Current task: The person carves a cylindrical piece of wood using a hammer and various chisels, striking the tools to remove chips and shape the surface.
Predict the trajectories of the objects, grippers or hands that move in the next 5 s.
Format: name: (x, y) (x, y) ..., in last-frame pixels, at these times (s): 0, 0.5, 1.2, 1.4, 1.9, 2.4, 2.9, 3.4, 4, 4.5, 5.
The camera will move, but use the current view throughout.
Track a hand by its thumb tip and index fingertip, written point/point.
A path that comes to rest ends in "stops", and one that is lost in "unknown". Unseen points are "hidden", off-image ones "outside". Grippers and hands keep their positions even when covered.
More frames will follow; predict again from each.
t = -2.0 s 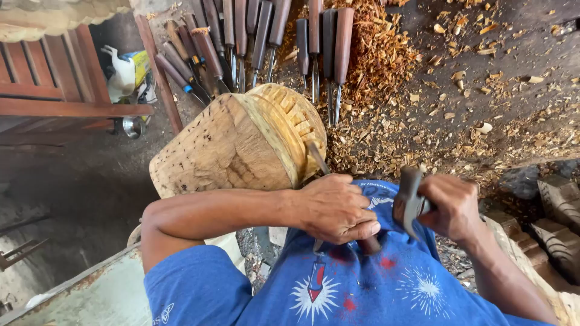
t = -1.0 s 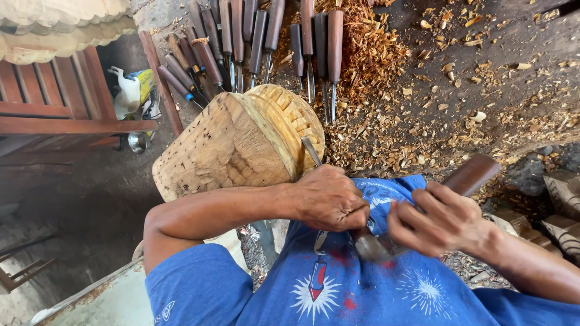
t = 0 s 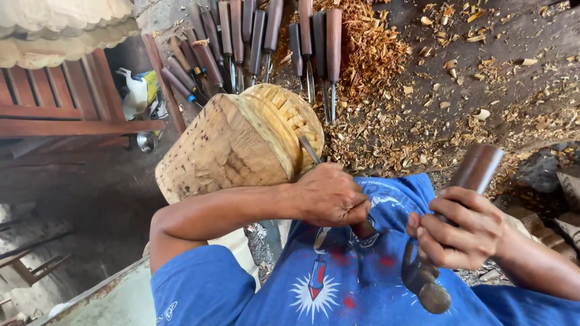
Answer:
claw hammer with brown wooden handle: (453, 222) (440, 180) (456, 210) (445, 229) (435, 248) (413, 202) (412, 198) (435, 214) (446, 184) (456, 209) (431, 196)
narrow chisel with dark wooden handle: (336, 188) (341, 202) (336, 200) (334, 199) (331, 195) (329, 191) (325, 185) (327, 189) (333, 198) (330, 194) (330, 187)
left hand: (367, 209)/(346, 208) (377, 234)/(360, 227) (369, 234)/(352, 228) (365, 231)/(349, 225) (361, 224)/(336, 221) (357, 220)/(335, 212) (360, 211)/(331, 206) (360, 220)/(334, 210) (368, 230)/(350, 224) (367, 218)/(344, 214) (367, 205)/(341, 207)
right hand: (413, 214)/(422, 231) (409, 170)/(413, 176) (411, 207)/(416, 215) (400, 221)/(413, 237) (395, 235)/(405, 252) (390, 205)/(389, 207) (389, 202)/(386, 204) (395, 200)/(401, 218) (414, 175)/(415, 182) (420, 199)/(424, 211) (398, 193)/(396, 198)

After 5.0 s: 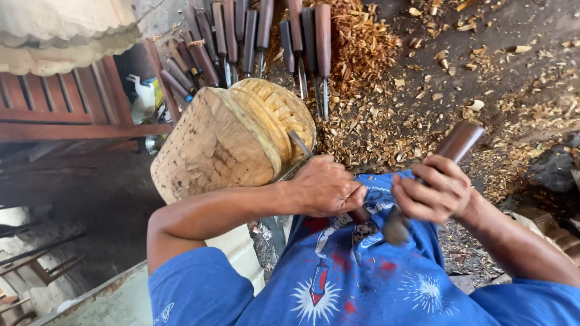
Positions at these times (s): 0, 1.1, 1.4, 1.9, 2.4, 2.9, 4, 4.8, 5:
claw hammer with brown wooden handle: (430, 181) (418, 112) (369, 104) (299, 92) (342, 44) (430, 103) (446, 101) (440, 104) (424, 98)
narrow chisel with dark wooden handle: (327, 177) (242, 138) (244, 163) (228, 112) (246, 96) (237, 108) (191, 114) (256, 157) (260, 179)
left hand: (365, 193)/(339, 197) (248, 134)/(229, 124) (247, 161)/(227, 159) (230, 103)/(210, 99) (242, 67)/(229, 63) (227, 86)/(217, 85) (162, 105)/(155, 88) (261, 154)/(236, 150) (264, 177)/(241, 181)
right hand: (397, 180)/(394, 185) (395, 119)/(403, 110) (354, 116)/(359, 104) (291, 117)/(286, 88) (325, 56)/(335, 51) (383, 127)/(388, 113) (412, 144)/(414, 141) (424, 118)/(445, 94) (408, 112)/(425, 95)

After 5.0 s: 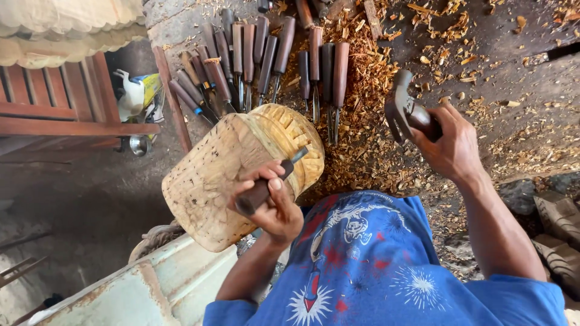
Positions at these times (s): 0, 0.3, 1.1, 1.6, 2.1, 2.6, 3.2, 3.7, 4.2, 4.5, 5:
claw hammer with brown wooden handle: (424, 120) (362, 142) (274, 162) (280, 139) (361, 118) (440, 162) (406, 178) (410, 220) (402, 270) (399, 254) (407, 240)
narrow chisel with dark wooden handle: (272, 181) (275, 193) (264, 211) (214, 170) (214, 194) (369, 207) (346, 209) (321, 206) stops
left hand: (275, 180)/(254, 181) (282, 189)/(261, 192) (281, 197)/(256, 190) (224, 167)/(216, 155) (210, 209)/(179, 185) (403, 230)/(409, 212) (369, 245)/(377, 225) (342, 236)/(311, 228) (344, 232)/(321, 226) (341, 229)/(317, 223) (345, 236)/(327, 230)
right hand: (409, 132)/(425, 118) (364, 147)/(357, 137) (267, 188)/(252, 180) (288, 148)/(267, 138) (349, 125)/(358, 118) (416, 170)/(433, 162) (389, 185)/(398, 171) (402, 225)/(394, 214) (380, 250)/(379, 258) (382, 251)/(374, 251) (388, 245)/(385, 238)

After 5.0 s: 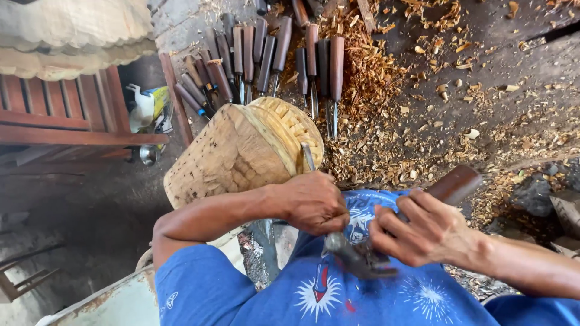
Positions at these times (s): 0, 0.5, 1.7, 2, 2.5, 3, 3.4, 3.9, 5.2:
claw hammer with brown wooden handle: (403, 222) (406, 234) (390, 221) (389, 230) (389, 243) (392, 237) (390, 220) (390, 235) (387, 233)
left hand: (344, 222)/(327, 219) (342, 221)/(329, 219) (339, 216)/(321, 210) (337, 228)/(320, 224) (333, 221)/(312, 217) (333, 217)/(315, 215) (332, 216)/(321, 214) (338, 218)/(320, 218) (335, 222)/(320, 219)
right hand: (387, 229)/(383, 221) (381, 233)/(378, 231) (375, 227)/(373, 223) (372, 241)/(366, 231) (365, 252)/(364, 240) (373, 239)/(368, 230) (373, 222)/(369, 214) (370, 247)/(368, 234) (365, 243)/(362, 231)

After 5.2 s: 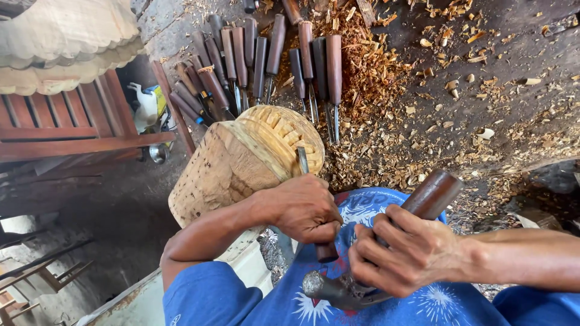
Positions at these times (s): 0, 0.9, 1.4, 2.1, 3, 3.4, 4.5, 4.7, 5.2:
claw hammer with brown wooden handle: (385, 243) (397, 230) (421, 173) (357, 120) (264, 155) (308, 65) (238, 24) (250, 32) (241, 17)
narrow chisel with dark wooden handle: (314, 205) (312, 188) (244, 109) (236, 140) (230, 174) (251, 99) stops
left hand: (333, 230)/(319, 225) (334, 216)/(321, 209) (249, 93)/(225, 80) (237, 134)/(222, 127) (243, 166)/(219, 153) (246, 70)/(234, 63) (247, 81)/(237, 75) (251, 84)/(239, 77) (247, 80)/(236, 77)
right hand: (363, 253)/(360, 242) (379, 235)/(376, 227) (411, 172)/(410, 165) (343, 128)/(344, 115) (264, 170)/(252, 147) (295, 80)/(304, 68) (241, 37)/(228, 20) (250, 51)/(240, 38) (238, 41)/(222, 18)

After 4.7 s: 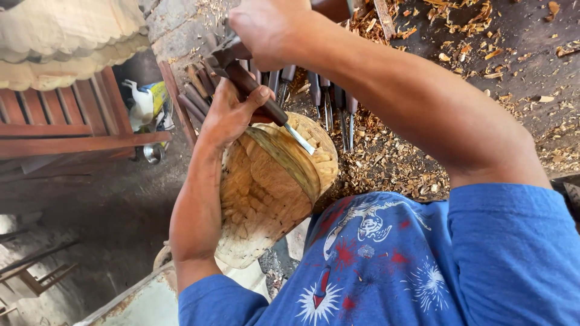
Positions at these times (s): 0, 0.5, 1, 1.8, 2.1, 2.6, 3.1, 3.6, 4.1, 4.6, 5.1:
claw hammer with brown wooden handle: (267, 32) (259, 15) (242, 7) (240, 3) (247, 12) (259, 13) (240, 7) (263, 6) (272, 24) (380, 60) (483, 131)
narrow chisel with dark wooden handle: (269, 106) (267, 106) (270, 103) (270, 104) (270, 104) (271, 106) (273, 103) (277, 108) (274, 104) (225, 85) (308, 139)
left hand: (268, 89)/(252, 79) (262, 84)/(248, 80) (270, 85)/(252, 77) (267, 85)/(252, 77) (270, 85)/(253, 74) (269, 85)/(252, 74) (272, 83)/(253, 72) (277, 88)/(256, 72) (279, 88)/(258, 68) (205, 68)/(199, 66) (329, 150)/(321, 139)
right hand: (266, 53)/(256, 37) (254, 41)/(238, 15) (237, 21)/outside (242, 15)/outside (253, 36)/(236, 19) (255, 27)/(231, 13) (247, 37)/(231, 21) (250, 20)/(226, 10) (268, 42)/(251, 33) (364, 65)/(364, 57) (460, 138)/(469, 119)

